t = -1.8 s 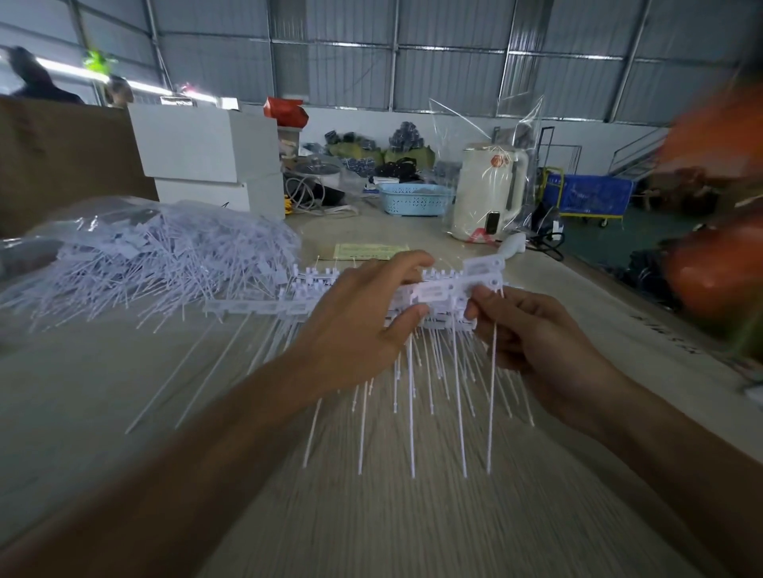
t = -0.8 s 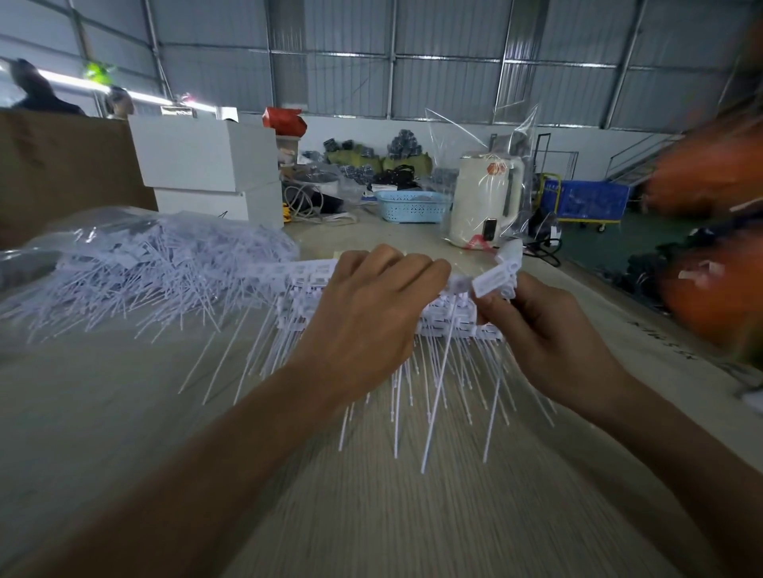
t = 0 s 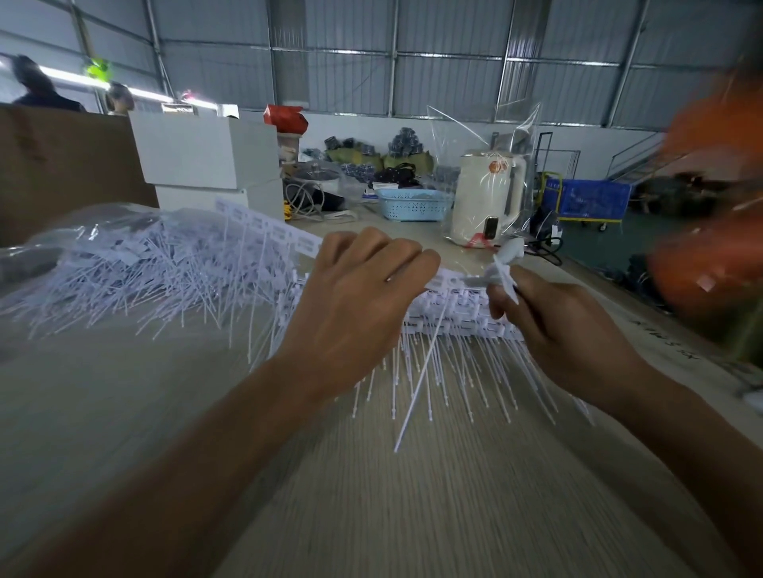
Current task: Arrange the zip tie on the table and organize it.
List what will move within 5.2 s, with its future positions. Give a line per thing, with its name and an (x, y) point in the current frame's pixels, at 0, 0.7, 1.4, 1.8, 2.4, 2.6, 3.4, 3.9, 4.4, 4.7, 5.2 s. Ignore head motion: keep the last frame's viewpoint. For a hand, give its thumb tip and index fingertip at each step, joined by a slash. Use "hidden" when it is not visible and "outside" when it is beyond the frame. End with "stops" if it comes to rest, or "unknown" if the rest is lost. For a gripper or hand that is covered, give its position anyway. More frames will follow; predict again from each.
strip of joined white zip ties: (312, 247) (414, 242) (283, 312) (415, 306) (395, 245) (375, 221) (376, 269) (374, 289) (378, 292) (372, 293) (384, 296)
bunch of separate white zip ties: (505, 280) (536, 256) (513, 255) (497, 266) (554, 228) (584, 223) (535, 260) (522, 265) (521, 272) stops
left hand: (398, 282)/(418, 259) (391, 253)/(398, 241) (449, 333)/(465, 310) (409, 293)/(398, 250) (377, 245)/(338, 196) (322, 209)/(309, 179) (307, 276)/(315, 252) (315, 300)/(352, 276) (364, 296)/(366, 281) (370, 305)/(355, 283) (387, 301)/(380, 284)
right hand: (497, 289)/(494, 305) (518, 279)/(509, 307) (469, 300)/(465, 315) (465, 310)/(481, 331) (525, 256)/(515, 295) (551, 243)/(559, 295) (506, 295)/(485, 312) (494, 285)/(500, 328) (494, 288)/(488, 333) (485, 293)/(506, 340) (487, 296)/(511, 345)

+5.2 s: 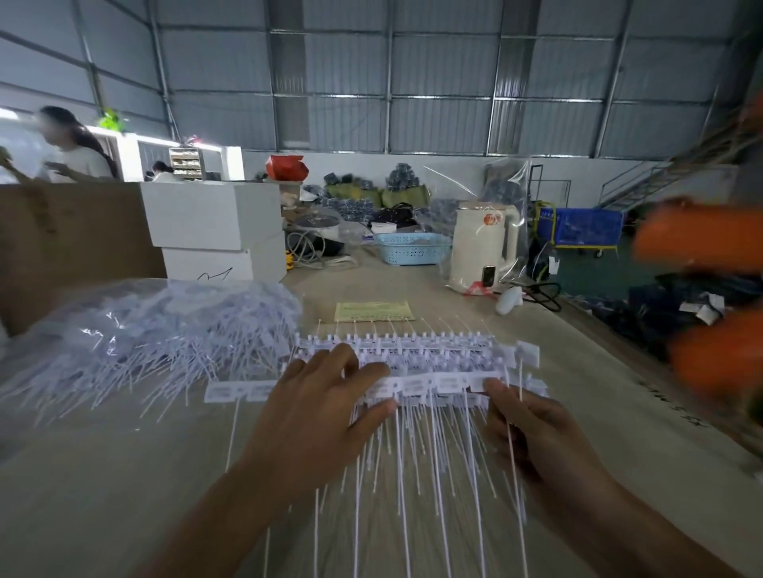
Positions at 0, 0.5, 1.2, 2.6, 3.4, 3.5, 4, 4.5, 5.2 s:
strip of joined white zip ties: (387, 386) (404, 389) (426, 384) (302, 380) (317, 372) (319, 370) (321, 364) (302, 356) (305, 357)
bunch of separate white zip ties: (517, 362) (507, 367) (497, 378) (539, 369) (492, 379) (494, 377) (498, 367) (456, 459) (464, 409)
left hand: (390, 395)/(383, 370) (424, 392)/(419, 360) (405, 395)/(413, 373) (408, 383)/(405, 364) (420, 385)/(416, 394) (408, 385)/(416, 392) (436, 391)/(430, 364) (397, 387)/(408, 395) (403, 378)/(412, 394)
right hand: (487, 384)/(514, 437) (476, 390)/(501, 445) (473, 394)/(444, 416) (521, 370)/(507, 415) (446, 405)/(443, 448) (445, 421)/(455, 442) (452, 394)/(458, 426) (463, 406)/(459, 417) (455, 419)/(467, 441)

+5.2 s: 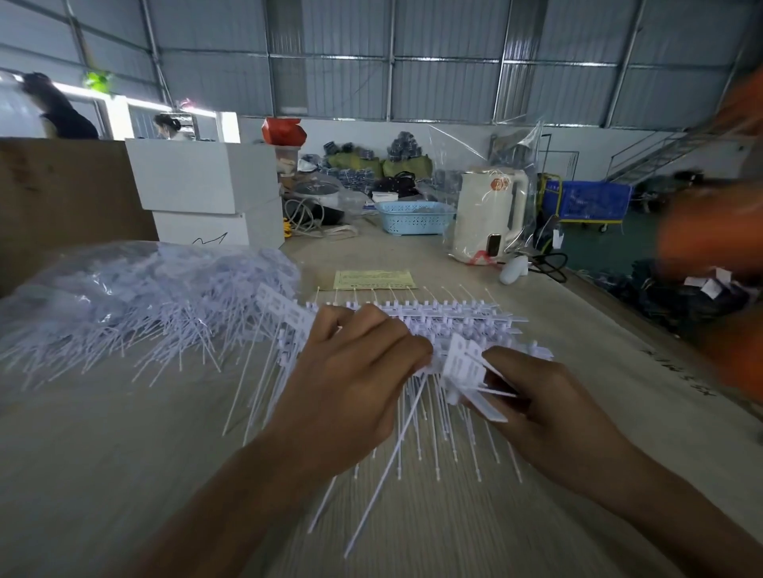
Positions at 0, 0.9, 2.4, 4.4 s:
strip of joined white zip ties: (298, 318) (319, 311) (390, 345) (395, 331)
bunch of separate white zip ties: (470, 375) (472, 405) (520, 335) (567, 375)
left hand: (404, 341)/(414, 359) (411, 344)/(421, 358) (379, 322)/(391, 298) (452, 355)/(443, 300)
right hand: (459, 385)/(472, 408) (493, 374)/(498, 387) (507, 353)/(479, 369) (511, 366)/(507, 357)

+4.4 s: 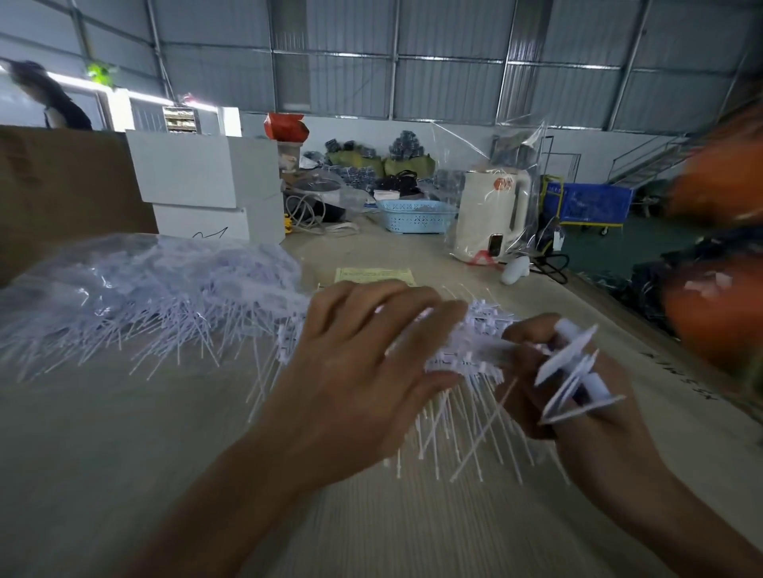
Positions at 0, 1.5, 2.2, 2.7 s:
strip of joined white zip ties: (399, 328) (443, 357) (414, 348) (421, 354)
bunch of separate white zip ties: (572, 375) (502, 387) (535, 342) (531, 354)
left hand: (458, 353)/(450, 297) (398, 366)/(418, 345) (379, 364)/(396, 341) (387, 365)/(399, 343)
right hand: (515, 366)/(512, 357) (497, 381)/(476, 370) (505, 352)/(492, 376) (499, 377)/(492, 385)

